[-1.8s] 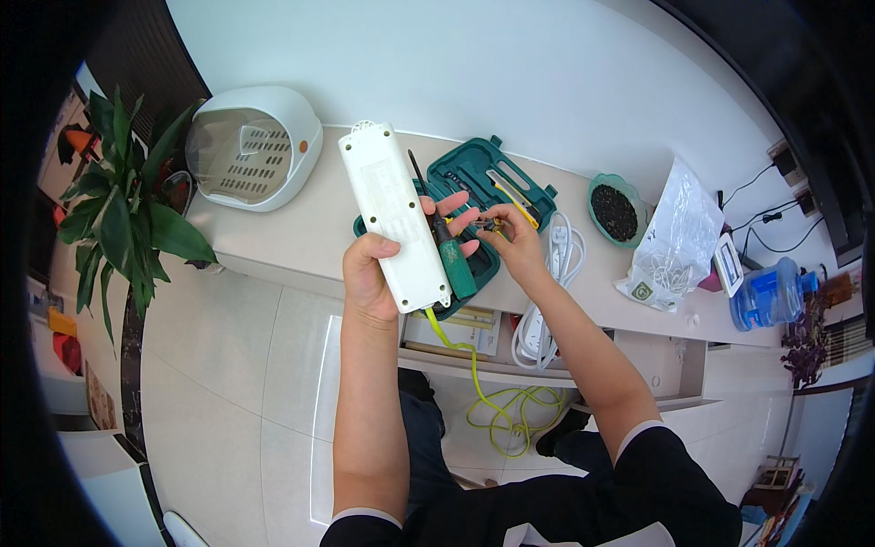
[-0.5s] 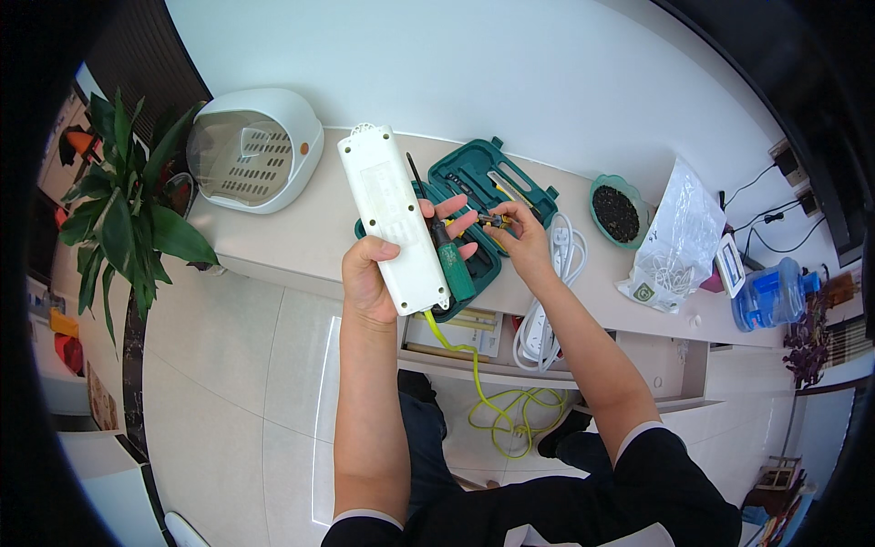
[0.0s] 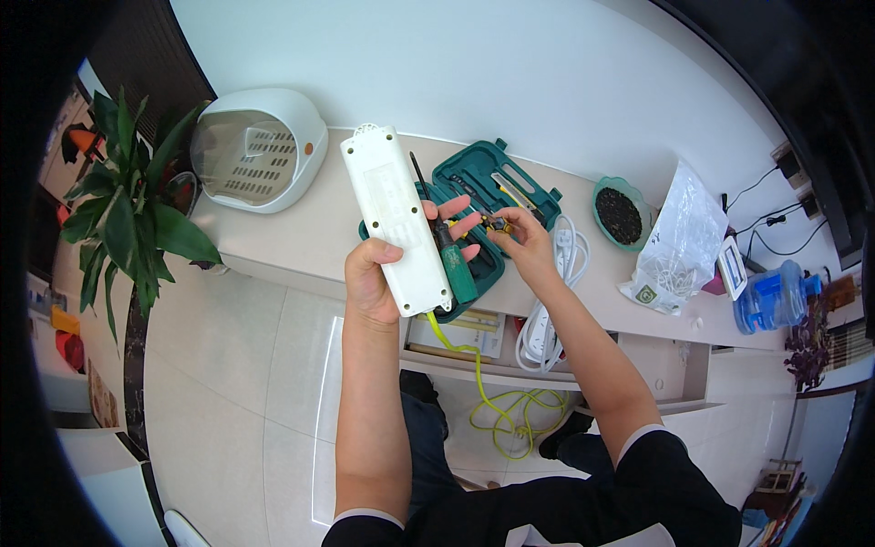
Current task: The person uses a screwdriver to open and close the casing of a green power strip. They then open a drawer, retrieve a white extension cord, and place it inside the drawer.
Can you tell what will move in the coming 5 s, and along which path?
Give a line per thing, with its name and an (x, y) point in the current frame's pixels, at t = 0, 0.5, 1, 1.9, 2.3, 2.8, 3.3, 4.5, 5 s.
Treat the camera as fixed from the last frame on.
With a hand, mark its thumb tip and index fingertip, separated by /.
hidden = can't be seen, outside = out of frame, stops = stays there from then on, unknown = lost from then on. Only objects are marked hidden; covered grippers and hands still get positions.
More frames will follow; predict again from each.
green and white power strip: (396, 222) (399, 222) (409, 232) (414, 227) (412, 226) (411, 223) (418, 224) (427, 229) (427, 235)
yellow and black screwdriver: (491, 222) (477, 224) (484, 233) (485, 235) (524, 247) (534, 252) (540, 250) (531, 253) (532, 259)
green-handled screwdriver with black shaft: (442, 232) (443, 228) (457, 233) (459, 235) (456, 235) hidden hidden (467, 279) (472, 285)
left hand: (399, 252)/(441, 205) (408, 266)/(441, 207) (420, 283)/(459, 217) (423, 270)/(459, 207) (417, 273)/(456, 206) (427, 271)/(454, 208) (434, 273)/(462, 213) (442, 279)/(464, 222) (452, 272)/(466, 223)
right hand: (490, 235)/(495, 216) (478, 256)/(474, 244) (470, 282)/(471, 250) (488, 265)/(479, 253) (542, 271)/(543, 249) (562, 276)/(564, 245) (572, 278)/(573, 248) (557, 279)/(557, 255) (553, 283)/(554, 259)

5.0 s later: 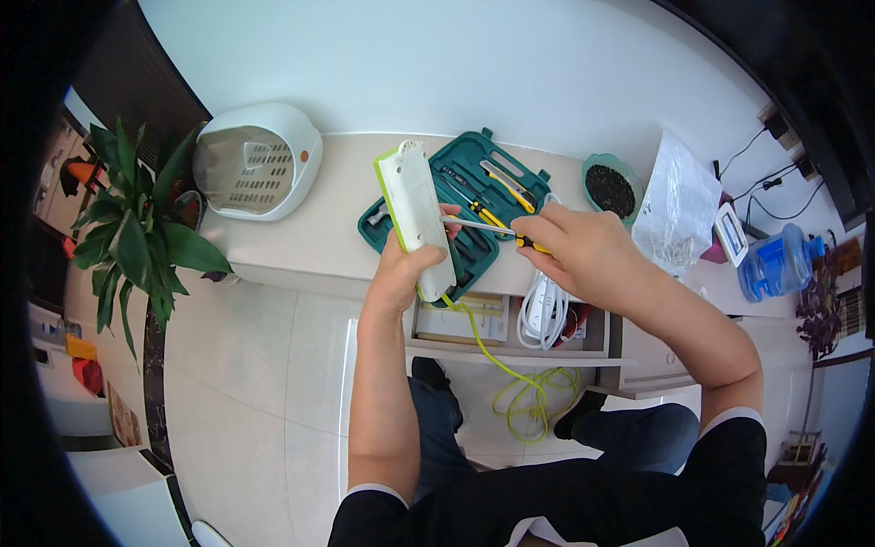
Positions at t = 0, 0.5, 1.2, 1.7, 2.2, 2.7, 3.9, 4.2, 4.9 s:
green and white power strip: (416, 222) (431, 227) (420, 221) (420, 222) (411, 225) (417, 228) (435, 231) (433, 234) (445, 272)
yellow and black screwdriver: (511, 234) (526, 236) (515, 222) (522, 241) (543, 246) (534, 245) (532, 246) (530, 245) (533, 287)
green-handled screwdriver with black shaft: (461, 265) (467, 270) (460, 240) (455, 221) (450, 218) (459, 222) (474, 261) (470, 265) (473, 303)
left hand: (440, 253)/(451, 208) (457, 265)/(467, 219) (447, 254)/(461, 209) (445, 263)/(454, 217) (431, 262)/(439, 212) (440, 268)/(449, 217) (460, 269)/(471, 228) (456, 272)/(466, 230) (463, 306)/(472, 274)
right hand: (534, 255)/(532, 232) (538, 242)/(544, 243) (542, 234)/(521, 224) (568, 273)/(562, 253) (581, 277)/(582, 259) (570, 278)/(561, 249) (548, 264)/(555, 250) (533, 250)/(534, 240) (549, 298)/(550, 291)

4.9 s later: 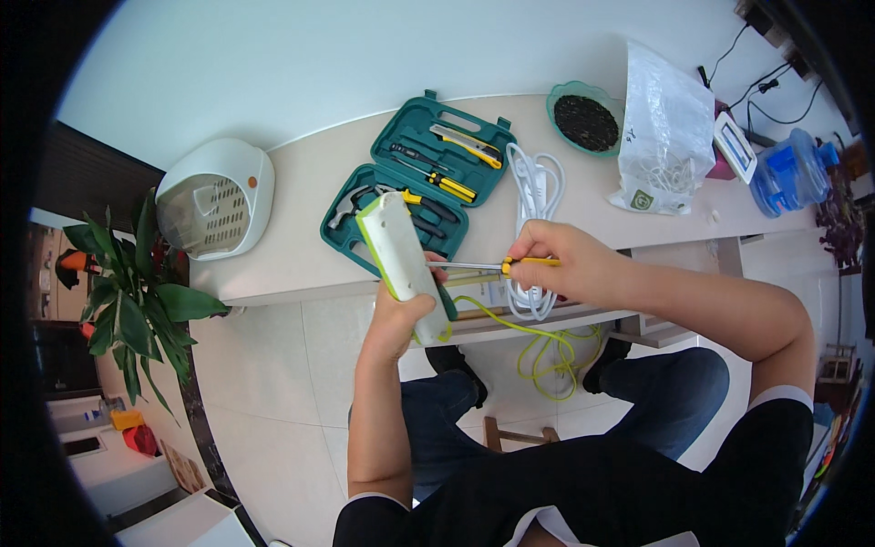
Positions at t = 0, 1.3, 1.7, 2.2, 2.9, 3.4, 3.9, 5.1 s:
green and white power strip: (405, 268) (477, 276) (477, 275) (480, 273) (423, 232) (431, 236) (419, 243) (422, 241)
yellow and black screwdriver: (499, 267) (552, 290) (563, 291) (559, 288) (520, 243) (530, 242) stops
green-handled screwdriver with black shaft: (443, 294) hidden (493, 325) (495, 325) (466, 262) (474, 266) (462, 265) (461, 261)
left hand: (431, 301)/(436, 261) (496, 310)/(498, 280) (492, 311)/(499, 276) (497, 307)/(500, 277) (450, 268)/(462, 225) (459, 272)/(466, 230) (454, 281)/(458, 232) (451, 279)/(460, 234)
right hand: (519, 277)/(522, 266) (582, 300)/(574, 282) (578, 300)/(576, 288) (576, 296)/(574, 288) (565, 271)/(551, 247) (547, 253)/(543, 238) (540, 242)/(537, 238) (548, 238)/(534, 258)

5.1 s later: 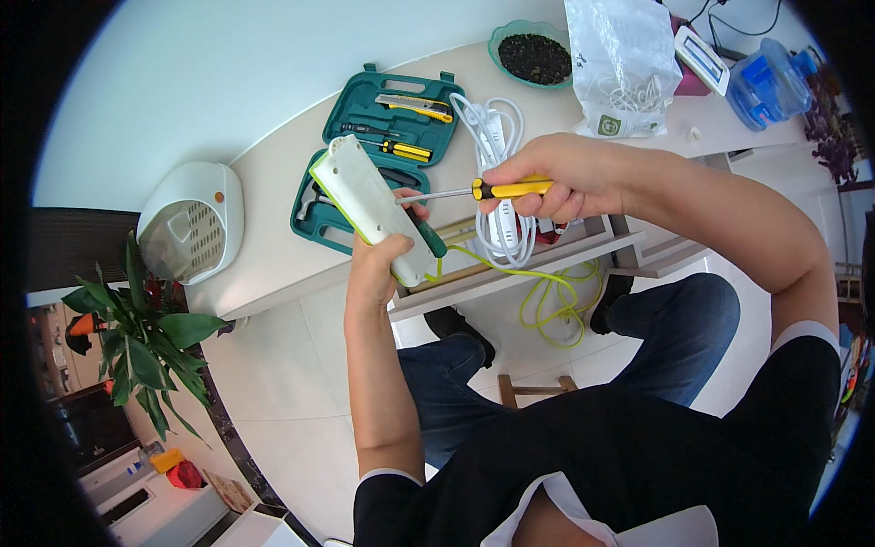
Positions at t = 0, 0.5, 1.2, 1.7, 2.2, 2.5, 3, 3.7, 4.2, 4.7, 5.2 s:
green and white power strip: (373, 211) (341, 211) (345, 212) (339, 214) (341, 215) (343, 215) (327, 220) (320, 228) (323, 231) (400, 247) (524, 431)
yellow and black screwdriver: (474, 190) (453, 172) (457, 188) (455, 191) (462, 195) (426, 177) (415, 111) (390, 122) (398, 125) stops
green-handled screwdriver with black shaft: (417, 222) (383, 205) (390, 209) (382, 207) (382, 204) (387, 208) (363, 206) (366, 214) (367, 205) (523, 253) (620, 435)
left hand: (408, 242)/(413, 194) (367, 240)/(372, 192) (369, 247)/(379, 185) (358, 243)/(374, 181) (359, 239)/(380, 177) (362, 242)/(382, 175) (343, 237)/(355, 181) (340, 260)/(353, 186) (351, 265)/(364, 187) (443, 293)/(456, 205) (545, 458)/(561, 400)
right hand: (494, 177)/(484, 202) (501, 195)/(497, 176) (505, 205)/(494, 183) (510, 199)/(488, 177) (508, 204)/(489, 193) (471, 204)/(456, 200) (439, 125)/(436, 112) (419, 133)/(405, 120) (405, 221)/(396, 202) (552, 289)/(547, 256) (640, 443)/(634, 432)

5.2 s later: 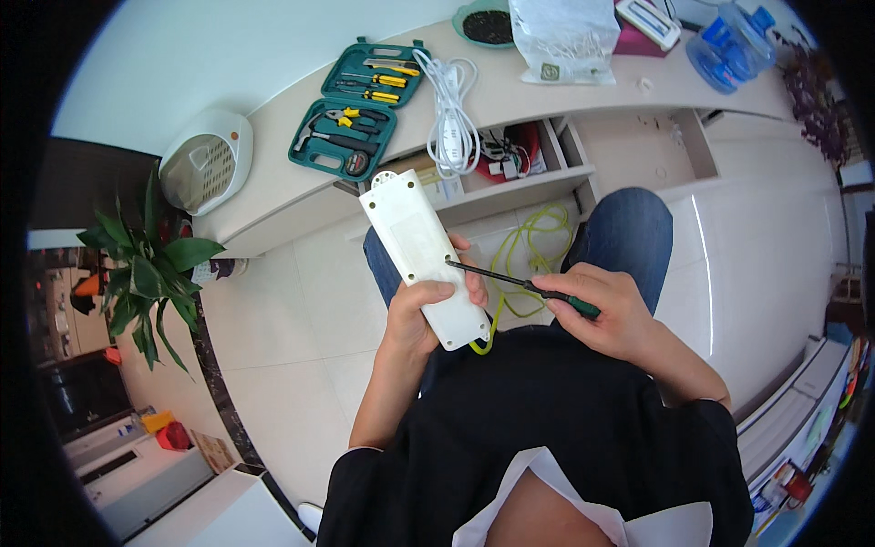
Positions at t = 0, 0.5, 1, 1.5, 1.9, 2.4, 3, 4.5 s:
green and white power strip: (425, 261) (435, 282) (429, 279) (428, 275) (419, 281) (420, 290) (440, 291) (419, 276)
green-handled screwdriver with black shaft: (528, 284) (540, 309) (525, 305) (515, 296) (504, 297) (511, 300) (524, 299) (493, 281)
left hand: (444, 290)/(465, 243) (456, 315)/(473, 268) (454, 311)/(463, 270) (448, 303)/(459, 270) (438, 308)/(452, 277) (450, 326)/(466, 285) (464, 329)/(481, 288) (436, 297)/(447, 270)
right hand: (557, 303)/(539, 277) (568, 332)/(555, 307) (558, 330)/(543, 305) (543, 322)/(528, 298) (537, 318)/(518, 298) (526, 314)/(518, 298) (527, 311)/(524, 293) (518, 298)/(502, 282)

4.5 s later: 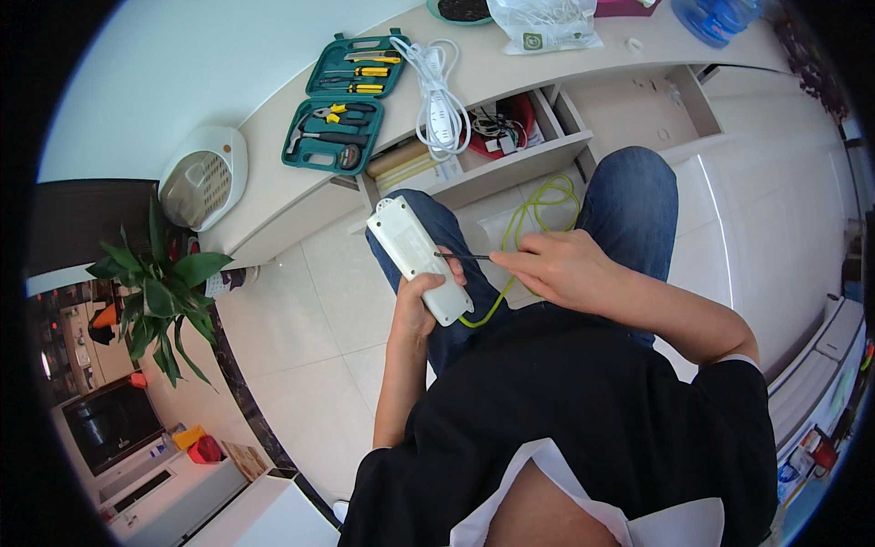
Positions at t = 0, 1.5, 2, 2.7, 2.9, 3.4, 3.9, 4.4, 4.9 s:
green-handled screwdriver with black shaft: (494, 258) (500, 263) (492, 266) (496, 270) (501, 265) (485, 261) (483, 260) (479, 265) (474, 259)
right hand: (521, 274)/(502, 258) (514, 277)/(505, 265) (503, 274)/(496, 260) (494, 261)/(492, 274) (499, 266)/(498, 271) (514, 275)/(495, 257) (489, 265)/(489, 257) (485, 270)/(493, 259) (496, 271)/(481, 249)

